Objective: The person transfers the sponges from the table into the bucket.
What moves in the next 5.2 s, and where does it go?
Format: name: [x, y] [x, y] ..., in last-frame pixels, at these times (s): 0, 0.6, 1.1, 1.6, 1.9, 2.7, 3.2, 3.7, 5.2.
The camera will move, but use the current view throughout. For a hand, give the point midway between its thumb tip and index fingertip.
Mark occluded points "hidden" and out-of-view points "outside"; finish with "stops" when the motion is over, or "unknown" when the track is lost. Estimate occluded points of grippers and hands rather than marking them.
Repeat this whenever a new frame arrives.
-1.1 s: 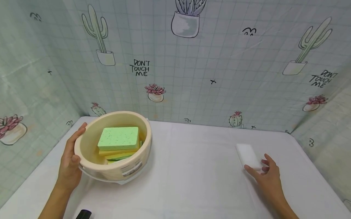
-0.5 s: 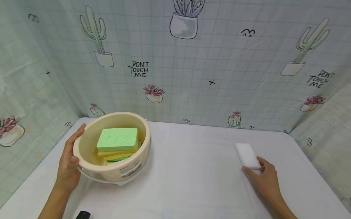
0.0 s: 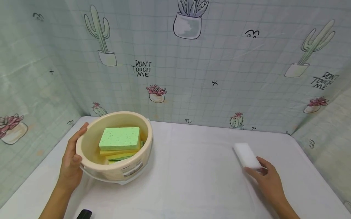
white rectangular sponge: [247, 156] [232, 146] [225, 140] [205, 134] [193, 133] [156, 130] [133, 129] [122, 132] [121, 136]
right hand: [252, 163] [238, 151] [232, 146] [213, 142] [201, 140] [166, 138] [145, 134] [136, 133] [159, 124]

